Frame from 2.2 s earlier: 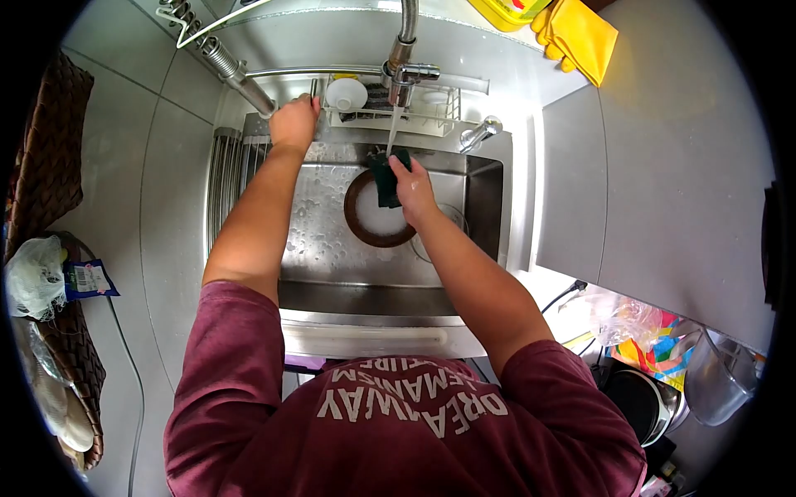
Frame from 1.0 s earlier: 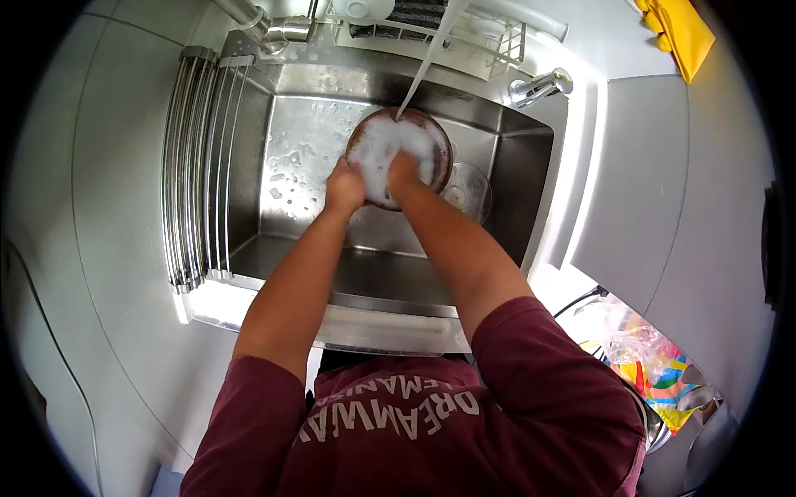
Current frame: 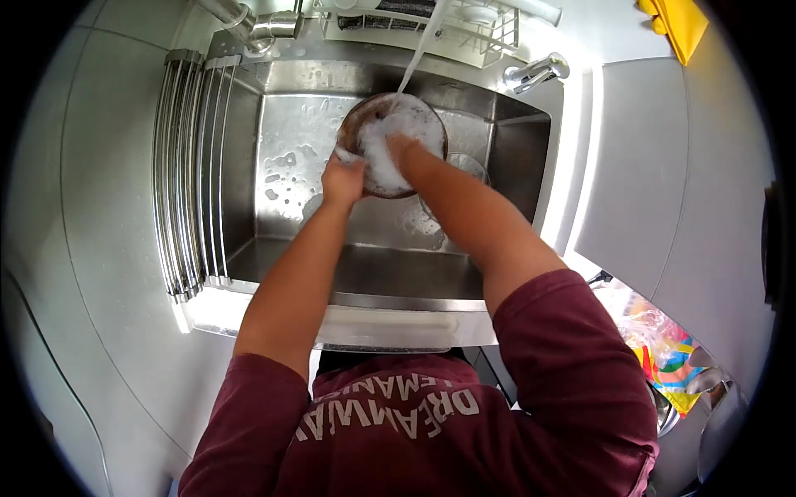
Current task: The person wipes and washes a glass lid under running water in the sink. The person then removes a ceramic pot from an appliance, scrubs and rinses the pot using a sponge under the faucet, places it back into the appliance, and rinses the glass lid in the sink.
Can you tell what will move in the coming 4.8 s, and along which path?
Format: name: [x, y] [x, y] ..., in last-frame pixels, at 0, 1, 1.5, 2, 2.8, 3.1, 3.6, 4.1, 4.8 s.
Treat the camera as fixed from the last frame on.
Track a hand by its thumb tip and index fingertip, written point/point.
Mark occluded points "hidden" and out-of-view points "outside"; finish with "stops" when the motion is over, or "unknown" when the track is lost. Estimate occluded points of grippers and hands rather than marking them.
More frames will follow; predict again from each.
brown ceramic pot: [393, 144] [374, 147] [358, 142] [357, 138] [361, 133] [370, 146] [376, 150] [376, 144] [388, 152]
dark green scouring sponge: hidden [389, 181] [355, 184] [382, 165] [385, 169] [380, 188] hidden hidden hidden
left hand: [360, 160]/[351, 148] [343, 150]/[347, 170] [337, 169]/[355, 185] [321, 158]/[335, 185] [327, 148]/[328, 172] [331, 152]/[326, 164] [336, 166]/[326, 163] [339, 159]/[325, 159] [344, 154]/[334, 157]
right hand: [381, 160]/[382, 154] [402, 194]/[386, 178] [380, 195]/[365, 183] [390, 182]/[384, 175] [390, 181]/[385, 175] [385, 195]/[383, 182] [372, 162]/[373, 159] [374, 147]/[374, 147] [368, 167]/[371, 156]

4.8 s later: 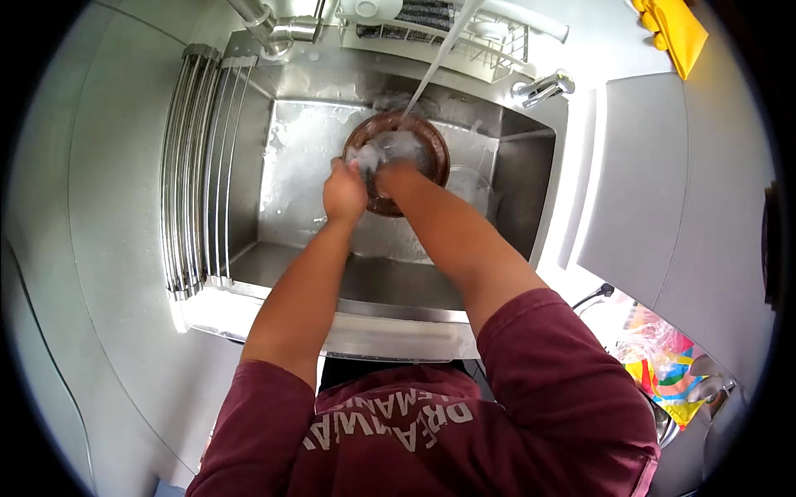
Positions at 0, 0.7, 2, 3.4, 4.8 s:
brown ceramic pot: [397, 162] [393, 161] [409, 149] [325, 184] [364, 184]
dark green scouring sponge: hidden hidden [479, 52] [305, 92] hidden
left hand: [353, 162]/[342, 164] [380, 180]/[366, 159] [349, 90]/[366, 109] [239, 165]/[285, 175] [204, 179]/[262, 155]
right hand: [375, 177]/[378, 167] [412, 207]/[409, 194] [469, 54]/[479, 30] [312, 127]/[310, 89] [425, 96]/[373, 102]

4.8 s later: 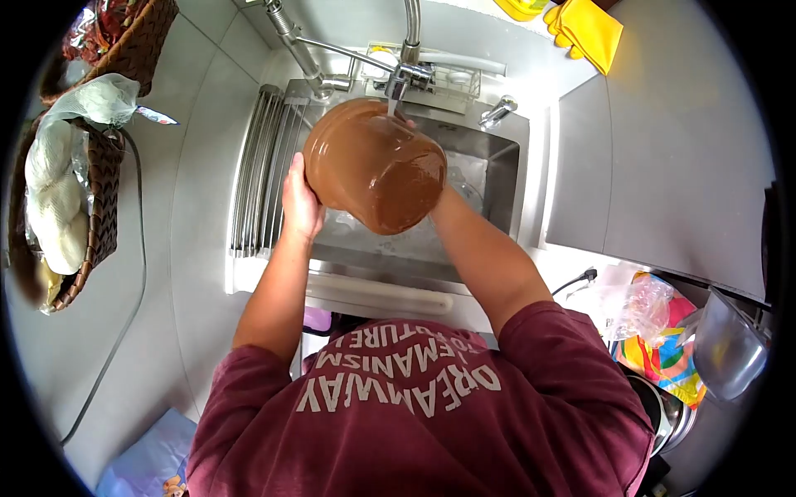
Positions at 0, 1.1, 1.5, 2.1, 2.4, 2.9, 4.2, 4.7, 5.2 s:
brown ceramic pot: [376, 166] [374, 164] [366, 175] [358, 166] [364, 167] [381, 174] [354, 159] [358, 173] [377, 179]
dark green scouring sponge: hidden [363, 120] [348, 150] [353, 153] [352, 143] [381, 121] [375, 117] [346, 144] [408, 119]
left hand: [295, 153]/[324, 147] [332, 145]/[351, 168] [333, 149]/[344, 171] [322, 148]/[340, 167] [327, 143]/[348, 161] [338, 155]/[350, 177] [314, 150]/[334, 170] [316, 153]/[331, 171] [303, 159]/[335, 159]
right hand: [408, 121]/[381, 126] [368, 134]/[367, 120] [359, 162]/[361, 131] [369, 178]/[360, 162] [360, 145]/[367, 120] [374, 132]/[375, 130] [366, 142]/[366, 125] [346, 158]/[343, 114] [386, 125]/[383, 131]

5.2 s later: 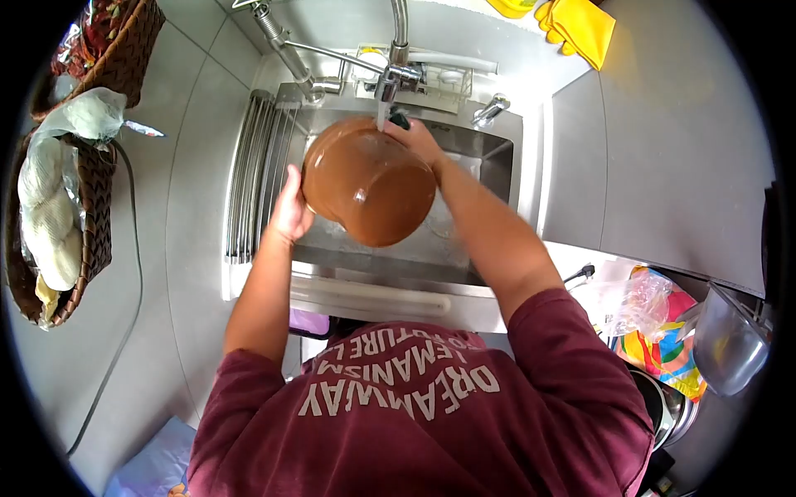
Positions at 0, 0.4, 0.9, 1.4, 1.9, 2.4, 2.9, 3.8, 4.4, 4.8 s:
brown ceramic pot: [369, 181] [360, 165] [340, 166] [372, 184] [378, 193] [377, 197] [381, 191] [351, 165] [333, 177] [340, 180]
dark green scouring sponge: [399, 121] [337, 167] [336, 149] hidden hidden hidden [371, 155] hidden hidden hidden
left hand: [295, 164]/[327, 163] [325, 144]/[340, 172] [307, 152]/[332, 173] [320, 167]/[337, 191] [324, 158]/[342, 180] [322, 163]/[337, 190] [326, 153]/[340, 171] [293, 181]/[315, 165] [283, 177]/[300, 170] [286, 177]/[302, 168]
right hand: [377, 127]/[374, 133] [340, 170]/[341, 137] [349, 165]/[348, 132] [356, 139]/[350, 131] [364, 125]/[366, 131] [344, 143]/[343, 140] [351, 131]/[358, 131] [399, 134]/[387, 122] [352, 139]/[345, 118] [357, 133]/[353, 113]

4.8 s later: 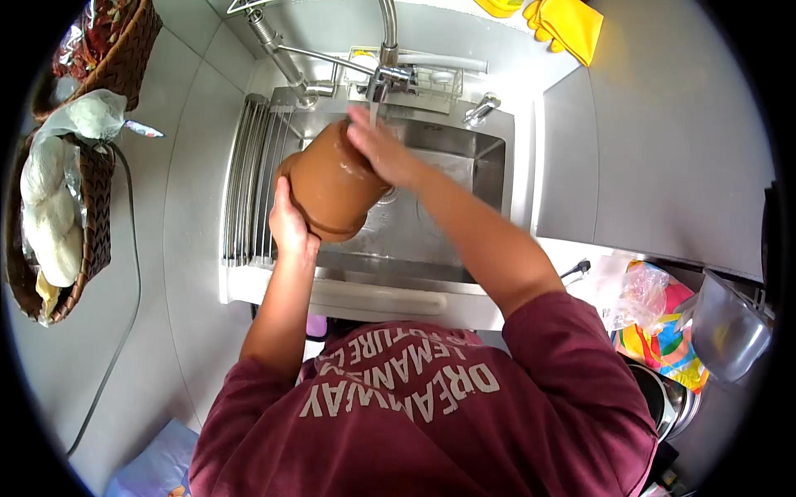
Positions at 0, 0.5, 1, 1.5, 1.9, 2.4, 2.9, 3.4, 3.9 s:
brown ceramic pot: [335, 180] [351, 177] [355, 180] [353, 182] [347, 159] [357, 160] [373, 156] [339, 142] [330, 141]
dark green scouring sponge: hidden hidden hidden [390, 128] [401, 157] [414, 149] [412, 187] [397, 126] [389, 142]
left hand: [281, 179]/[297, 170] [292, 181]/[313, 167] [305, 173]/[322, 168] [292, 185]/[316, 170] [317, 172]/[331, 164] [314, 154]/[329, 146] [311, 152]/[327, 155] [325, 153]/[334, 145] [290, 150]/[303, 141]
right hand: [350, 134]/[346, 114] [388, 127]/[370, 134] [364, 121]/[355, 123] [395, 116]/[376, 126] [393, 132]/[391, 136] [405, 126]/[400, 123] [408, 143]/[399, 143] [382, 103]/[378, 105] [383, 110]/[375, 117]

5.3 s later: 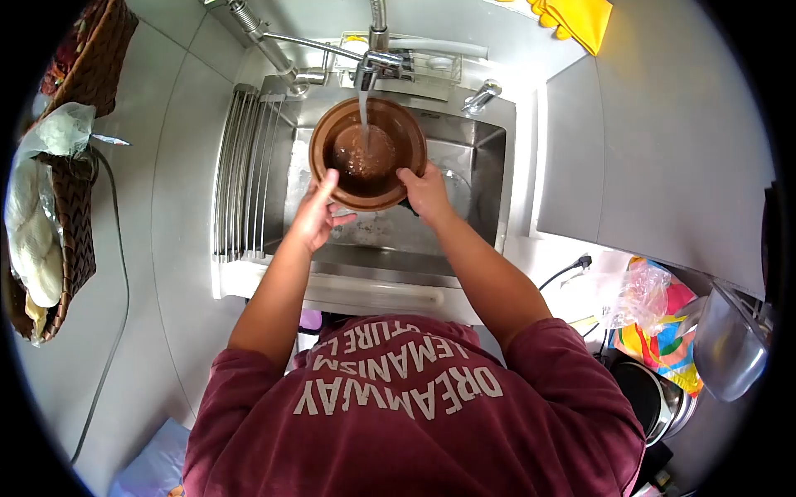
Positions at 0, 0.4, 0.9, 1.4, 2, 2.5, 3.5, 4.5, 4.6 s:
brown ceramic pot: [367, 153] [409, 159] [437, 139] [383, 168] [369, 168] [368, 171] [379, 169] [387, 174] [387, 172]
dark green scouring sponge: [409, 205] [495, 138] [459, 145] [423, 153] hidden hidden hidden hidden [370, 186]
left hand: [337, 174]/[337, 173] [386, 184]/[388, 180] [413, 163]/[412, 158] [366, 191]/[367, 188] [350, 186]/[349, 180] [334, 168]/[334, 171] [347, 169]/[350, 174] stops
right hand: [401, 171]/[400, 161] [483, 125]/[493, 118] [501, 103]/[494, 83] [423, 156]/[425, 131] [370, 180]/[369, 177] [363, 182]/[361, 176] [376, 179]/[372, 173] [369, 188]/[367, 175] [365, 173]/[370, 163]

